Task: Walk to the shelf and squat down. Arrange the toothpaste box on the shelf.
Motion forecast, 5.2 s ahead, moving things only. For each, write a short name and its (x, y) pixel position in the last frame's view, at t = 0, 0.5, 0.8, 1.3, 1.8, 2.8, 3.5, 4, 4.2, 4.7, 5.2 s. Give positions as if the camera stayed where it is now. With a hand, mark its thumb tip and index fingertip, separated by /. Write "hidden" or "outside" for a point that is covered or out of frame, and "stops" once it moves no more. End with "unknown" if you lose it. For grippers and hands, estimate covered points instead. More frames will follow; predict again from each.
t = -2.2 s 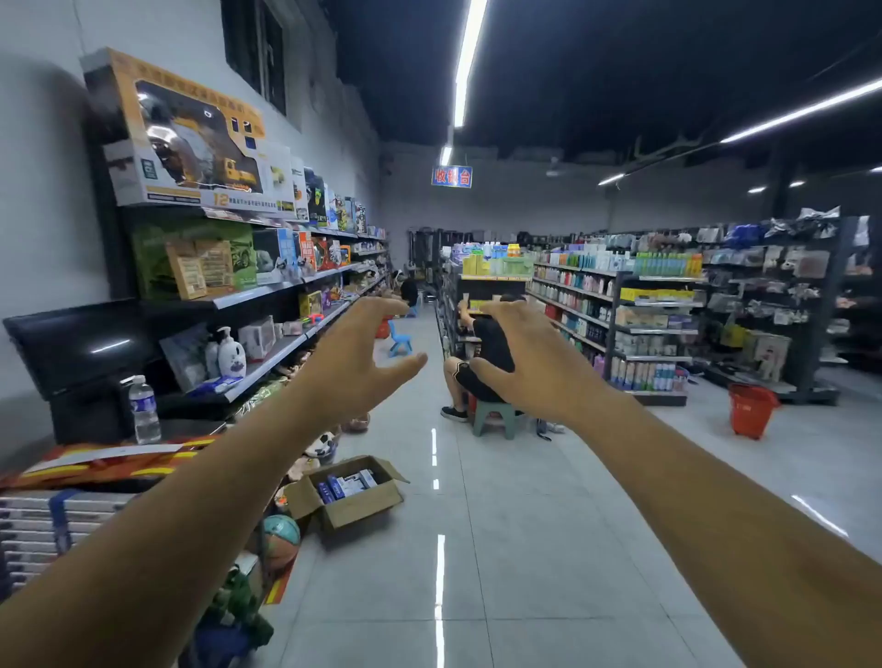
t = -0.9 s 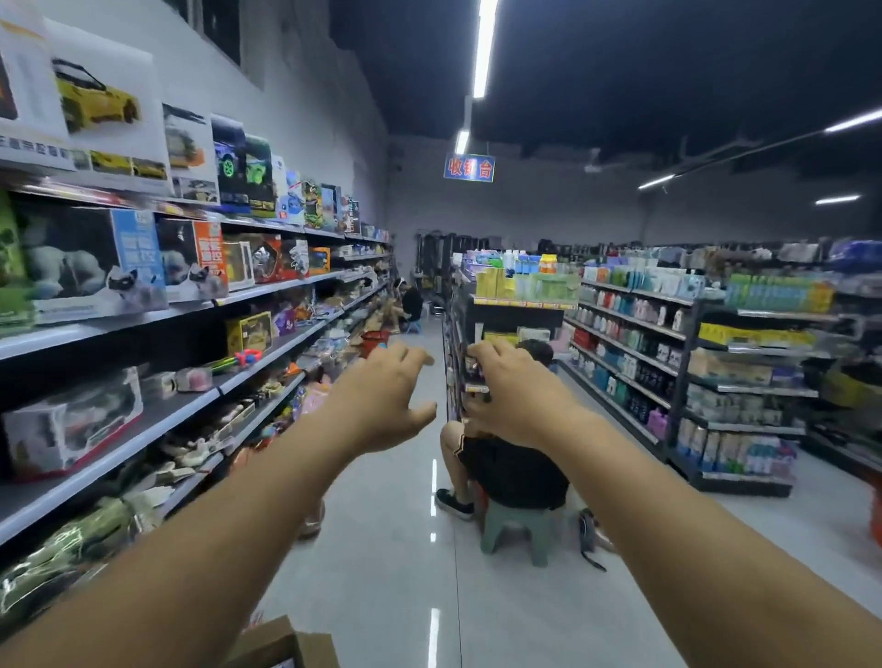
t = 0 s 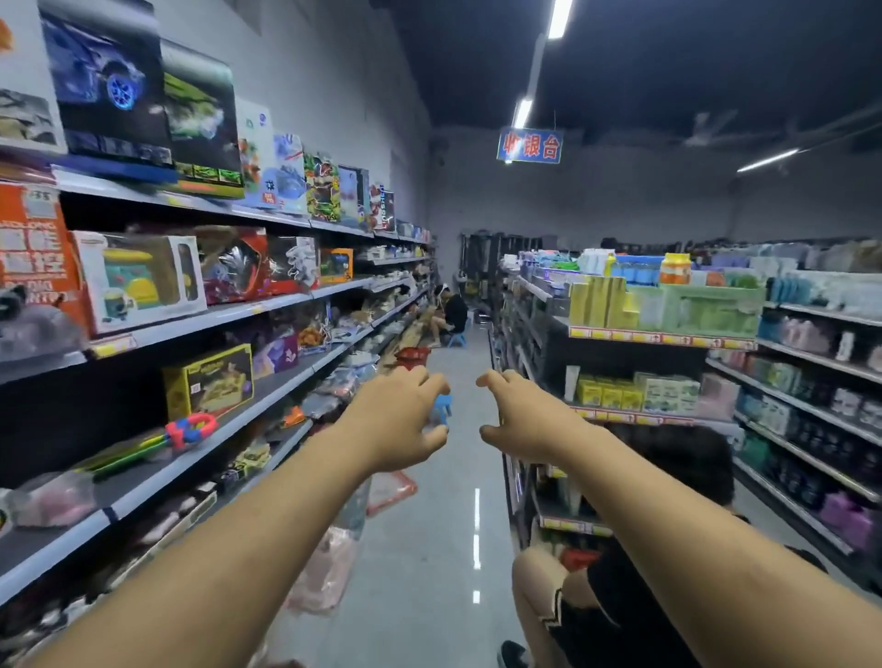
left hand: (446, 424)/(445, 390) (441, 346)/(442, 331) (429, 322)/(428, 312) (426, 319)/(426, 313) (448, 313)/(448, 309) (478, 316)/(482, 315) (492, 326)/(496, 326) (492, 345)/(499, 347) (493, 360)/(499, 362) (487, 387)/(492, 387) (484, 382)/(491, 382)
right hand: (482, 426)/(479, 376) (456, 353)/(460, 333) (441, 325)/(443, 312) (439, 320)/(440, 311) (458, 315)/(460, 309) (486, 323)/(492, 322) (493, 332)/(500, 334) (491, 349)/(499, 351) (492, 363)/(500, 365) (488, 386)/(496, 386) (486, 382)/(493, 382)

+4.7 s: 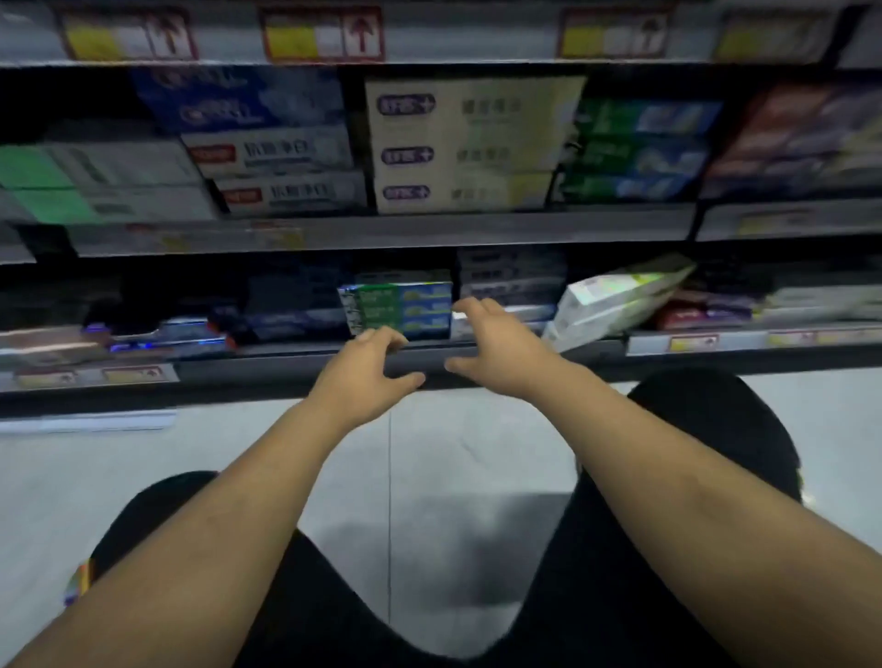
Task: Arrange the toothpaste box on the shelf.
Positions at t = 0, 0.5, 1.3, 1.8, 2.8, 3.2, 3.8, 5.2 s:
white and green toothpaste box: (627, 285) (627, 285) (627, 285) (627, 285) (632, 275) (618, 85) outside outside
left hand: (427, 379)/(407, 347) (536, 363)/(514, 318) (584, 307)/(562, 273) (599, 321)/(580, 290) (583, 273)/(575, 266) (506, 79)/(484, 49) outside outside
right hand: (447, 361)/(455, 310) (554, 349)/(571, 288) (688, 300)/(707, 260) (681, 337)/(696, 313) (717, 280)/(714, 257) (761, 100)/(756, 85) outside outside

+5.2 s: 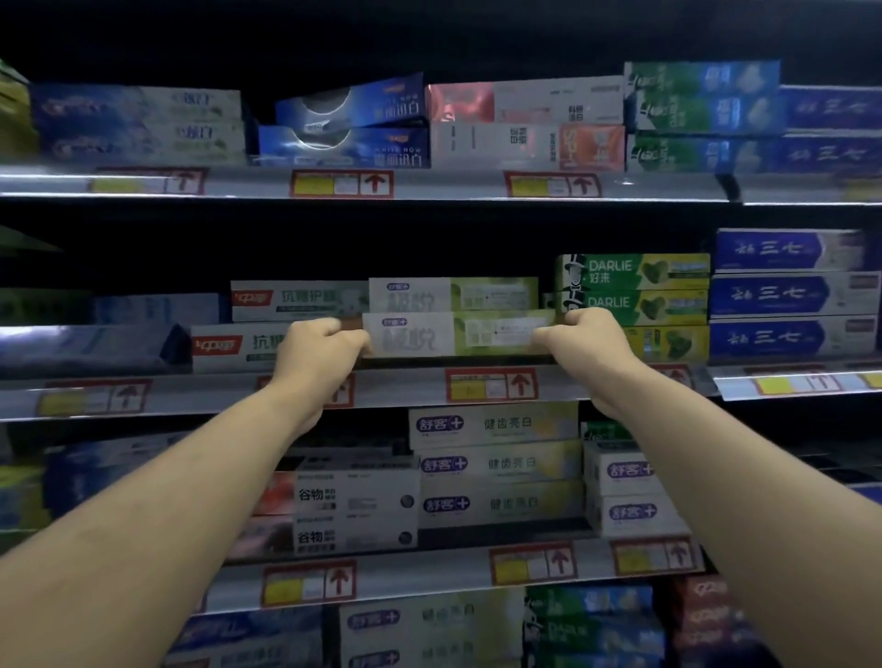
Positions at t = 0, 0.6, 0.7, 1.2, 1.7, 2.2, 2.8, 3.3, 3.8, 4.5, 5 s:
white and green toothpaste box: outside outside outside outside outside outside outside outside outside (607, 583) (522, 401)
left hand: (367, 344)/(362, 354) (365, 348)/(364, 343) (377, 356)/(369, 329) (500, 455)/(474, 383) (652, 594)/(606, 509) outside outside outside outside (488, 598)/(511, 578) (390, 385)/(412, 388)
right hand: (533, 339)/(556, 327) (540, 355)/(559, 329) (542, 359)/(564, 321) (555, 442)/(558, 363) (679, 595)/(667, 496) outside/(702, 662) outside outside outside (730, 589)/(742, 580) (665, 405)/(660, 369)

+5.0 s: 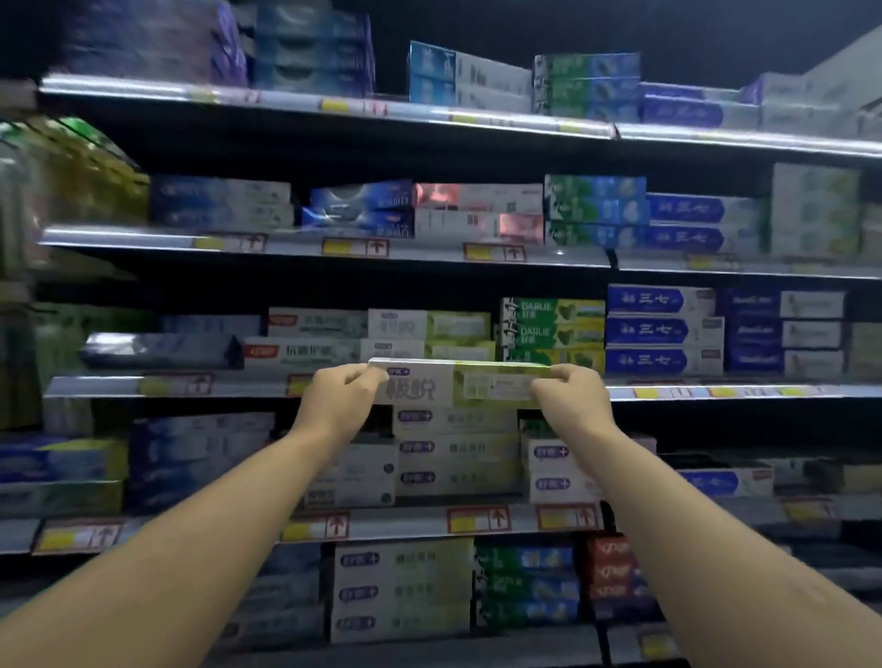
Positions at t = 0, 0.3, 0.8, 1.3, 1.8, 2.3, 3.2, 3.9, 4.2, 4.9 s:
white and green toothpaste box: (459, 383) (442, 349) (421, 316) (424, 323) stops
left hand: (382, 368)/(394, 372) (369, 348)/(380, 351) (357, 317)/(360, 303) (357, 336)/(357, 342) (357, 352)/(363, 351) (399, 355)/(389, 324) (546, 560)/(527, 518) outside outside outside
right hand: (536, 385)/(542, 368) (522, 354)/(520, 361) (477, 310)/(483, 308) (481, 334)/(482, 334) (482, 341)/(488, 332) (472, 351)/(487, 325) (566, 554)/(575, 510) outside outside outside

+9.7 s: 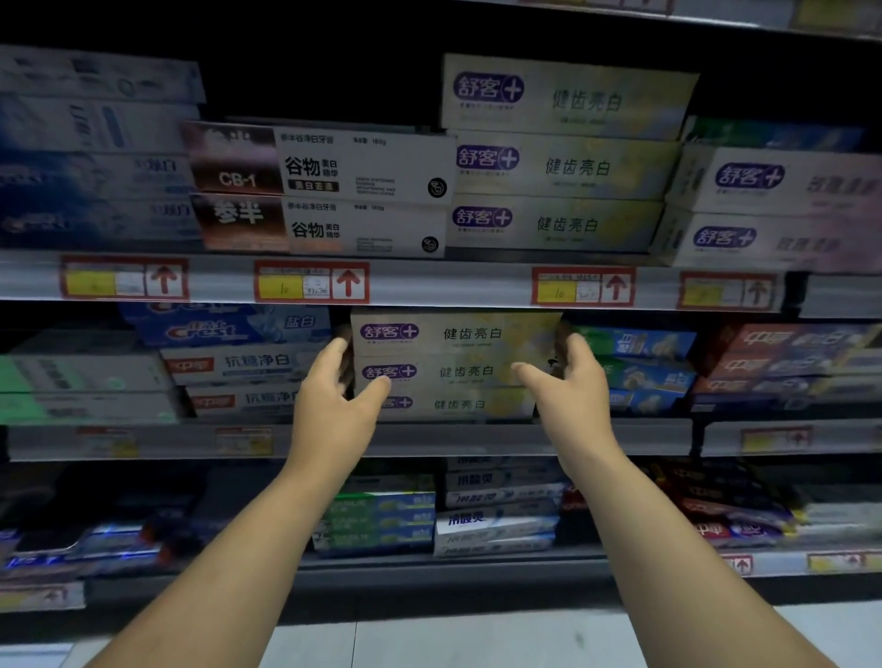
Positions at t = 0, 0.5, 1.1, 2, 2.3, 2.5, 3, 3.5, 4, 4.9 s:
white and pale yellow toothpaste box: (456, 332) (475, 349) (536, 352) (597, 231) (605, 226) (602, 228) (635, 242) (590, 225) (589, 227) (579, 220)
left hand: (387, 374)/(345, 330) (375, 373)/(362, 336) (391, 392)/(395, 349) (465, 266)/(453, 228) (472, 263)/(465, 224) (466, 262)/(461, 225) (505, 279)/(494, 233) (468, 254)/(454, 207) (462, 257)/(458, 212) (475, 254)/(450, 201)
right hand: (519, 357)/(573, 323) (558, 371)/(582, 328) (650, 385)/(658, 348) (705, 267)/(729, 215) (715, 260)/(741, 208) (711, 268)/(734, 216) (739, 282)/(766, 232) (691, 280)/(720, 223) (682, 284)/(715, 217) (675, 262)/(705, 207)

